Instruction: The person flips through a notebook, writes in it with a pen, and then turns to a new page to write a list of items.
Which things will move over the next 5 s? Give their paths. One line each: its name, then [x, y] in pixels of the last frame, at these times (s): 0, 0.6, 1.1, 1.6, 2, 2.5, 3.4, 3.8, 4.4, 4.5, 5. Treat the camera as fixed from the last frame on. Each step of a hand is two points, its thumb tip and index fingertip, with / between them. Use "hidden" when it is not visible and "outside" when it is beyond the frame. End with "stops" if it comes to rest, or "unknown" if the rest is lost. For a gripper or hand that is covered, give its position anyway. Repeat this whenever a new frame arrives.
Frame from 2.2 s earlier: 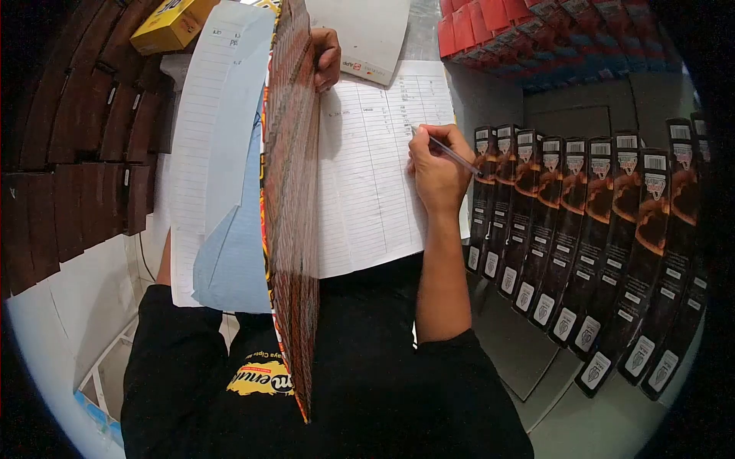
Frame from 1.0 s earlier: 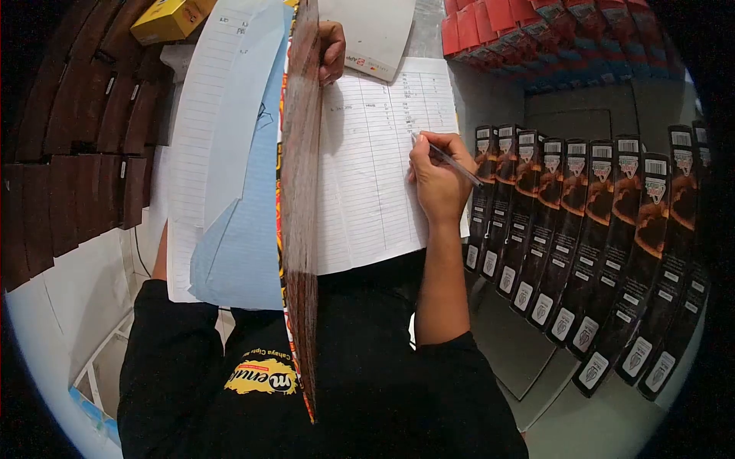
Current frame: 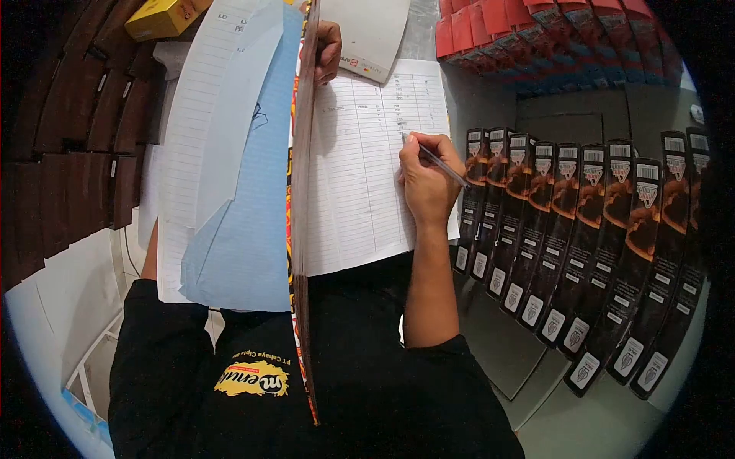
clear ballpoint pen: [438, 161] [438, 163] [436, 161] [437, 161] [443, 164] [462, 165] [477, 171] [535, 312] [400, 244] [397, 244] [408, 223]
lined notebook with orange patterned cover: [288, 166] [287, 163] [285, 162] [288, 162] [291, 162] [255, 166] [295, 163] [323, 213] [311, 204] [311, 204] [309, 194]
flat white cardboard box: [359, 29] [359, 29] [359, 29] [359, 29] [359, 29] [359, 29] [359, 29] [384, 13] stops
right hand: [407, 139]/[409, 141] [409, 140]/[411, 143] [408, 138]/[409, 143] [408, 138]/[410, 142] [413, 137]/[414, 141] [443, 134]/[440, 136] [484, 145]/[465, 134] [552, 291]/[522, 252] [384, 218]/[387, 199] [383, 218]/[386, 200] [385, 202]/[389, 183]

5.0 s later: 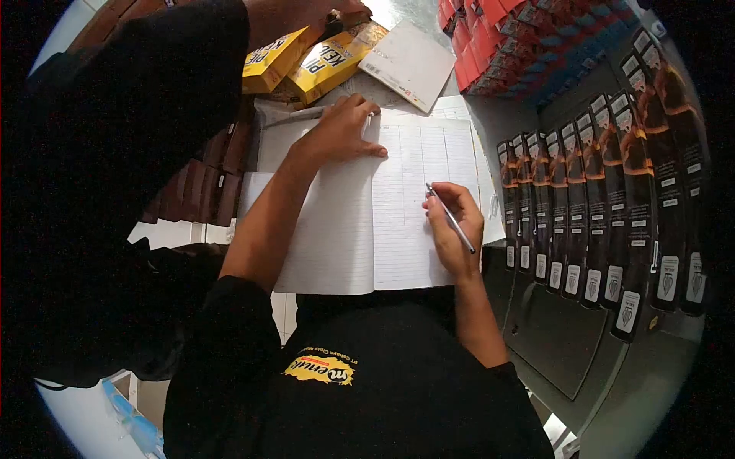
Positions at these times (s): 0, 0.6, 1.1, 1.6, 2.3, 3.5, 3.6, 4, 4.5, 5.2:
clear ballpoint pen: [450, 218] [419, 204] [405, 156] stops
lined notebook with orange patterned cover: [373, 204] [374, 200] [376, 188] stops
left hand: [383, 158]/[377, 111] [383, 121]/[379, 109] [401, 117]/[409, 102] stops
right hand: [430, 202]/[432, 189] [392, 181]/[394, 180] [383, 142]/[388, 138] [379, 145]/[384, 136] [381, 144]/[386, 136] stops

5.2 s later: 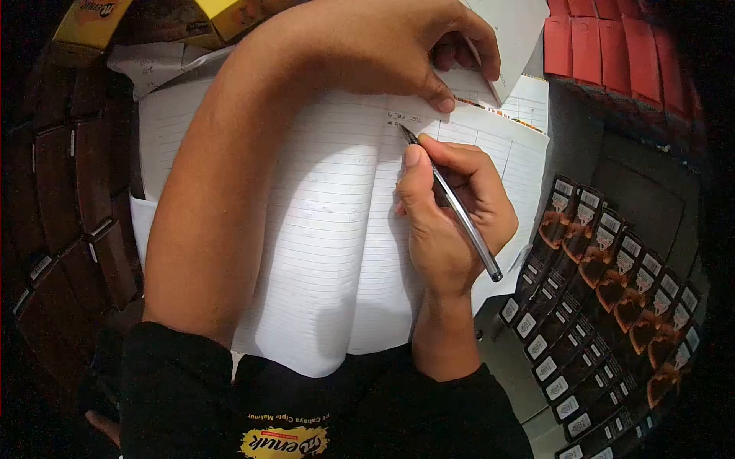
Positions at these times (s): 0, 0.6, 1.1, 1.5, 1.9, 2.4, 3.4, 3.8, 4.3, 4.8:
clear ballpoint pen: [451, 201] [451, 204] [452, 203] [453, 206] [454, 208] [456, 206] [457, 207] [450, 225] [441, 214] [438, 210]
right hand: [403, 157]/[420, 146] [407, 157]/[421, 149] [415, 155]/[426, 145] [406, 158]/[422, 151] [412, 157]/[426, 150] [414, 156]/[428, 150] [417, 155]/[430, 150] [411, 179]/[430, 163] [402, 175]/[414, 158] [399, 172]/[411, 158]

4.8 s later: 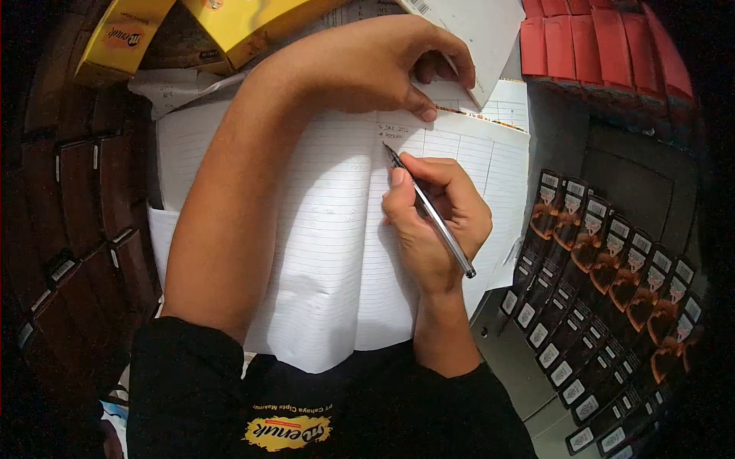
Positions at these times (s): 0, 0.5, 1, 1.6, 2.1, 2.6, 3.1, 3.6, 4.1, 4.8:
right hand: [392, 176]/[401, 164] [397, 180]/[406, 164] [401, 172]/[406, 158] [403, 172]/[409, 159] [404, 172]/[409, 159] stops

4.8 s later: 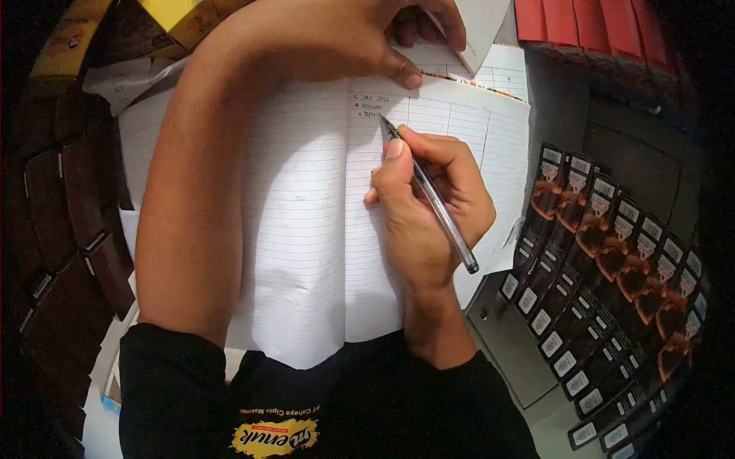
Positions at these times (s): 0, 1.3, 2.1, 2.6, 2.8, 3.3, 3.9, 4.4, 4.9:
right hand: [393, 149]/[398, 137] [379, 157]/[385, 139] [381, 158]/[389, 143] [383, 157]/[389, 142] [378, 160]/[389, 146] stops

